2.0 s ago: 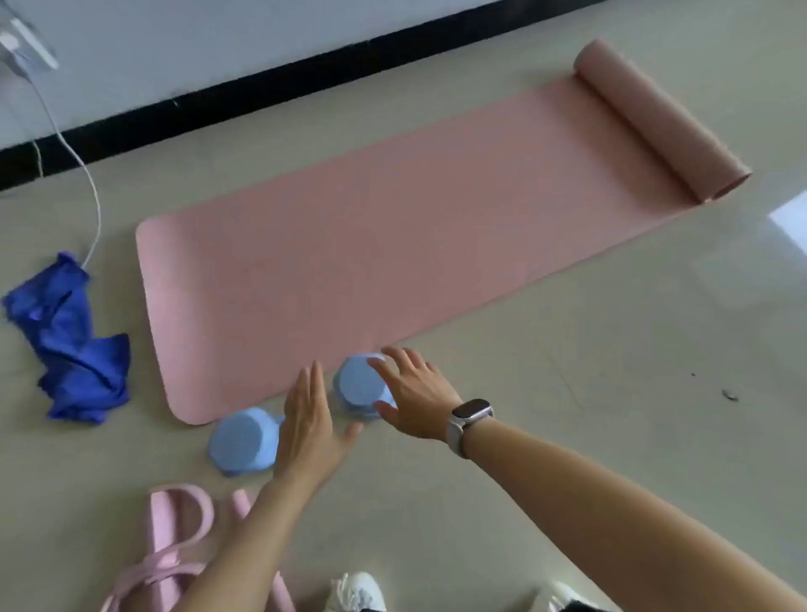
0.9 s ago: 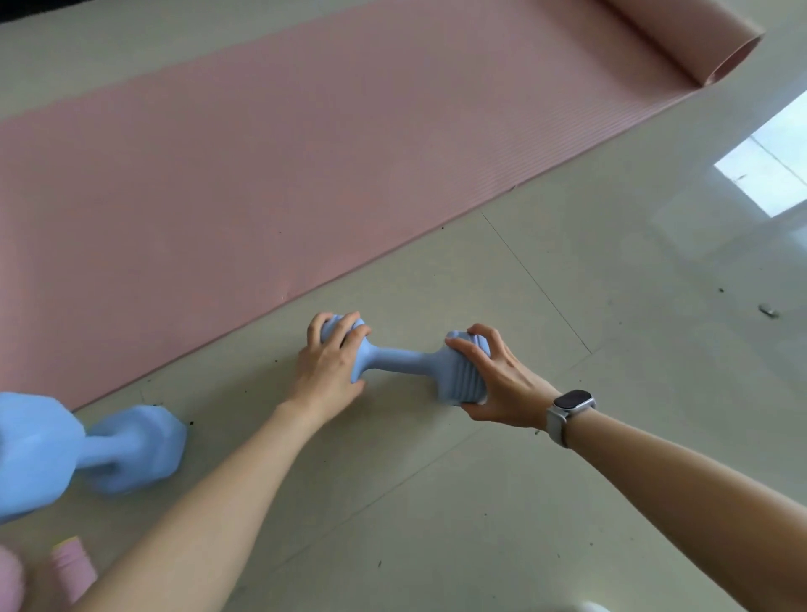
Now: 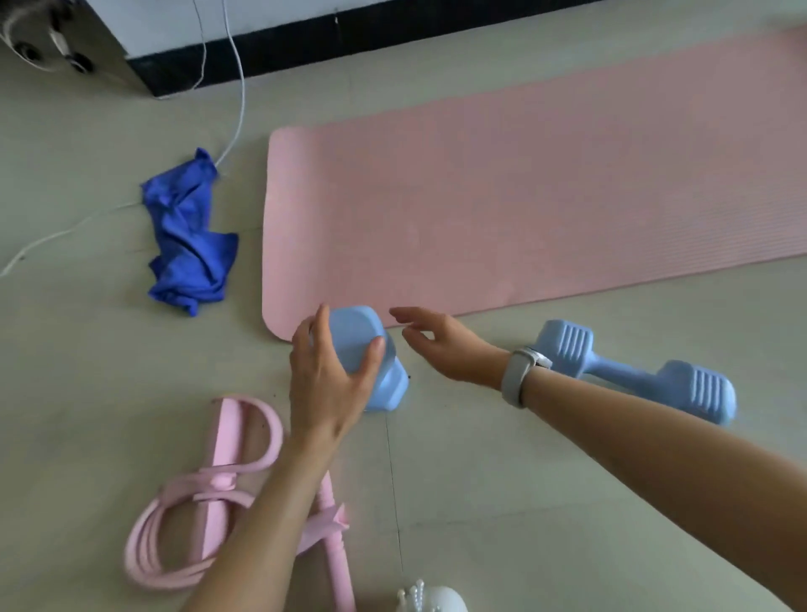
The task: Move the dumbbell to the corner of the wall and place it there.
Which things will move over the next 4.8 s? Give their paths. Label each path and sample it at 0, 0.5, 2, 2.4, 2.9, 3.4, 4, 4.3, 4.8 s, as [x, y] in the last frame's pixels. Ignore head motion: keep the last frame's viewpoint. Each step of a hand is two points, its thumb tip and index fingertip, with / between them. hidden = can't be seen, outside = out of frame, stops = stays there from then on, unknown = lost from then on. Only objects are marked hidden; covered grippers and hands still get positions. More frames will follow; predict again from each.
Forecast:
light blue dumbbell: [627, 375] [627, 375] [615, 423] [631, 469] outside hidden hidden hidden hidden
light blue dumbbell: [366, 356] [453, 414] [459, 438] [462, 439] [499, 449] hidden hidden hidden hidden
left hand: [378, 341]/[325, 303] [498, 494]/[480, 390] [493, 425]/[476, 419] [512, 418]/[499, 428] [652, 386]/[625, 415] unknown
right hand: [406, 332]/[390, 309] [503, 469]/[487, 393] [591, 419]/[608, 417] [599, 451]/[611, 463] outside unknown

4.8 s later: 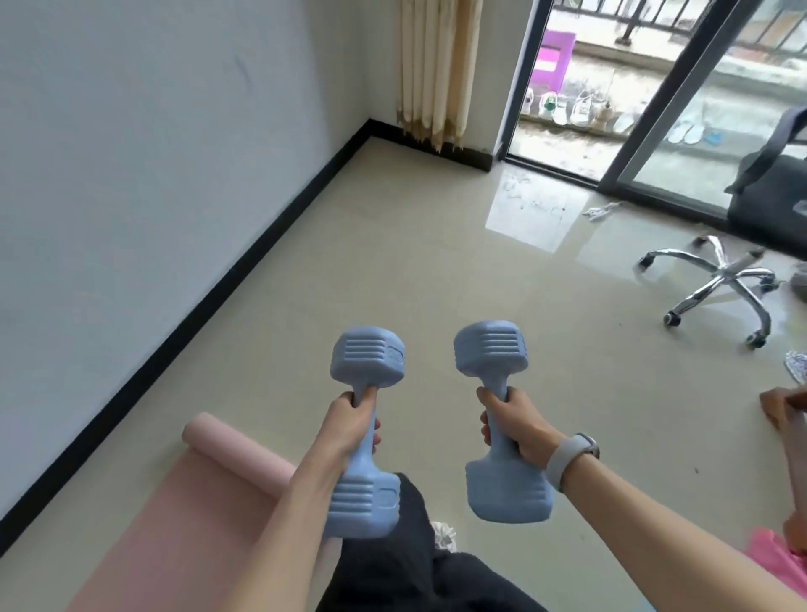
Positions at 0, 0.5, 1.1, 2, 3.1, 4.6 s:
light blue dumbbell: [499, 416] [453, 152] [436, 40] [382, 90] [389, 142] [387, 140]
light blue dumbbell: [363, 427] [371, 166] [374, 57] [352, 90] [366, 149] [367, 109]
left hand: [375, 378]/[378, 406] [378, 155]/[380, 173] [376, 54]/[378, 70] [355, 93]/[355, 94] [368, 148]/[369, 153] [372, 115]/[365, 108]
right hand: [478, 391]/[483, 402] [446, 170]/[451, 174] [430, 68]/[435, 67] [382, 105]/[383, 104] [386, 144]/[391, 151] [372, 105]/[375, 105]

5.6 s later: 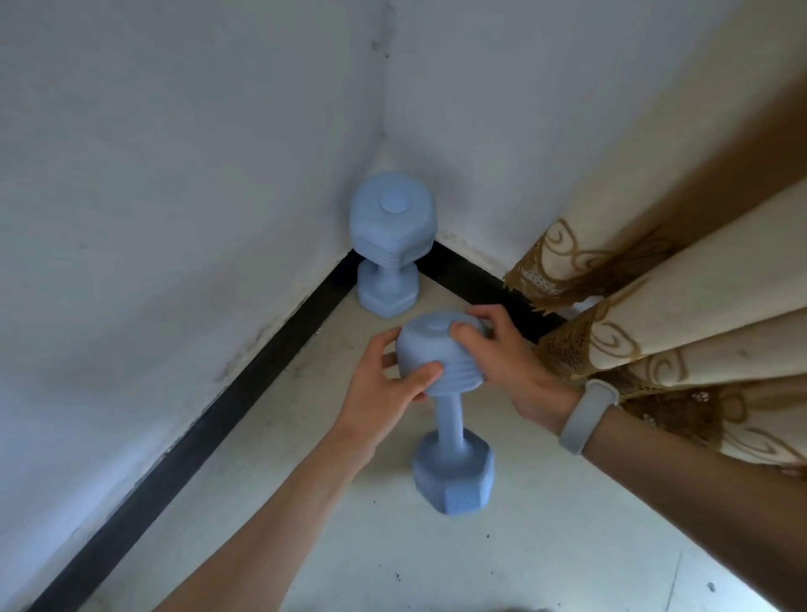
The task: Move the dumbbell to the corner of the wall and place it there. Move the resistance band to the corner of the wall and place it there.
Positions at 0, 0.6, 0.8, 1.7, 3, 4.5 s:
light blue dumbbell: [449, 410] [474, 288] [472, 286] [448, 313] stops
left hand: [440, 362]/[412, 328] [492, 300]/[447, 243] [492, 301]/[446, 248] unknown
right hand: [452, 321]/[462, 306] [499, 261]/[504, 230] [504, 263]/[514, 229] unknown

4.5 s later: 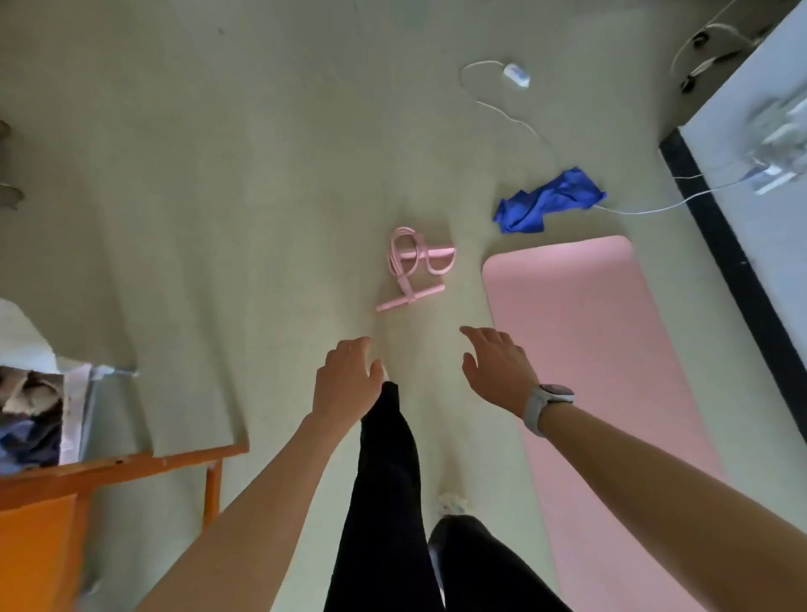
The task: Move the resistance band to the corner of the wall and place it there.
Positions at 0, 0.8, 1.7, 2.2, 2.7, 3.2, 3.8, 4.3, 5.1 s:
pink pedal resistance band: [415, 266] [415, 266] [413, 249] [463, 231] [568, 467] outside hidden hidden hidden
left hand: [374, 359]/[368, 340] [406, 263]/[387, 254] [404, 233]/[403, 222] [459, 202]/[467, 194] [611, 424]/[642, 418] outside unknown
right hand: [468, 352]/[462, 324] [420, 265]/[429, 253] [430, 260]/[436, 260] [477, 263]/[487, 271] [548, 518]/[549, 536] outside unknown

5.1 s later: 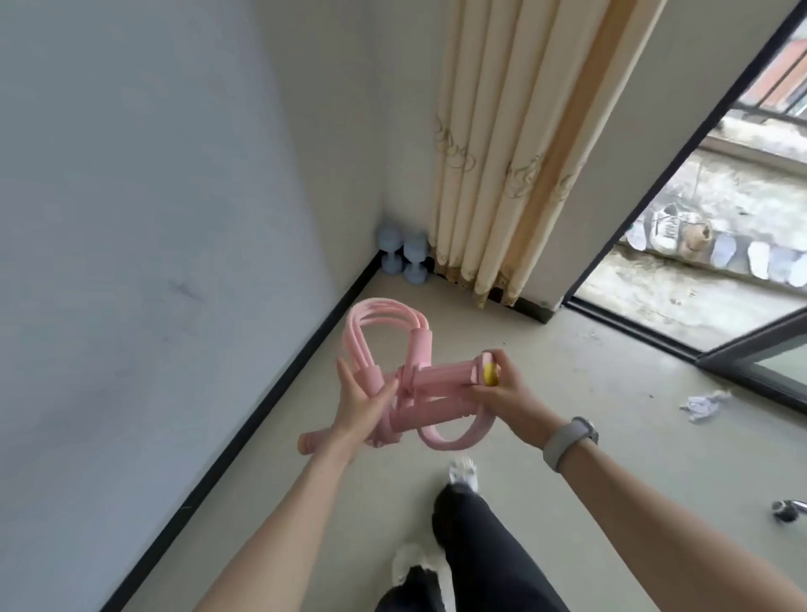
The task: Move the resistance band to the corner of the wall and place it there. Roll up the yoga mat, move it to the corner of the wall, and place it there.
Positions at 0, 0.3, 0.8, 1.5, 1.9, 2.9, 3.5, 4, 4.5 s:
pink pedal resistance band: [410, 385] [399, 262] [391, 260] [389, 303] [389, 304] [389, 304] [389, 304] hidden hidden
left hand: [399, 376]/[345, 347] [391, 276]/[365, 253] [384, 273]/[366, 257] [388, 310]/[375, 304] [386, 316]/[376, 306] [382, 307]/[378, 296] [310, 250]/[297, 249] [201, 552]/[165, 585] outside
right hand: [461, 393]/[471, 365] [435, 265]/[448, 256] [421, 268]/[426, 268] [411, 293]/[409, 286] [409, 323]/[402, 316] [407, 294]/[405, 285] [351, 241]/[346, 241] [204, 460]/[178, 471] outside

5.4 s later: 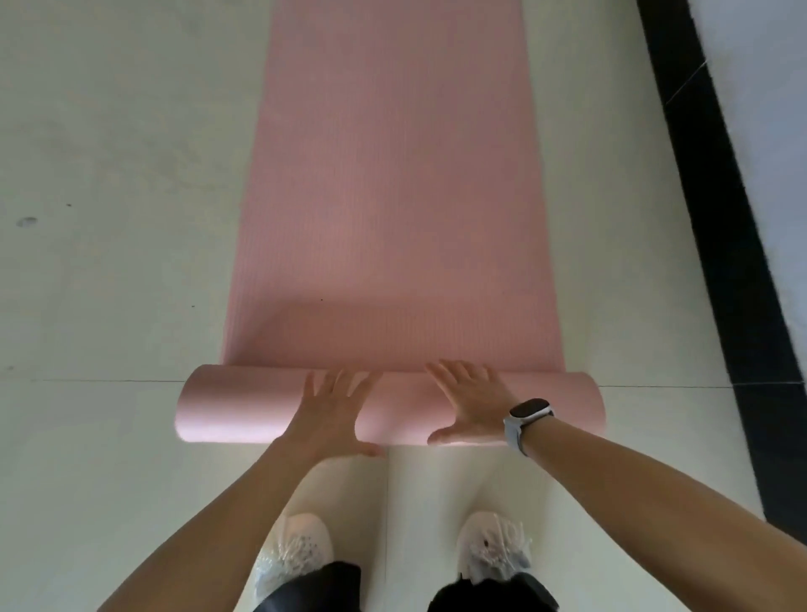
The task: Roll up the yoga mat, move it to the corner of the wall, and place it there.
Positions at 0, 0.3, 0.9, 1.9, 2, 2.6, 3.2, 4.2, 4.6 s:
pink yoga mat: [395, 240] [395, 240] [391, 305] [390, 286] [390, 276] [392, 226] [385, 148] [408, 46] outside
left hand: [388, 454]/[379, 363] [379, 433]/[383, 366] [377, 480]/[383, 434] [386, 426]/[387, 374] [384, 402]/[388, 359] [374, 330]/[383, 268] [341, 271]/[350, 223] [374, 94]/[372, 66] [382, 90]/[383, 52]
right hand: [430, 436]/[428, 363] [424, 418]/[417, 371] [425, 472]/[420, 431] [419, 412]/[420, 368] [425, 416]/[421, 373] [412, 371]/[407, 336] [399, 273]/[394, 239] [420, 169]/[421, 137] [430, 63]/[429, 40]

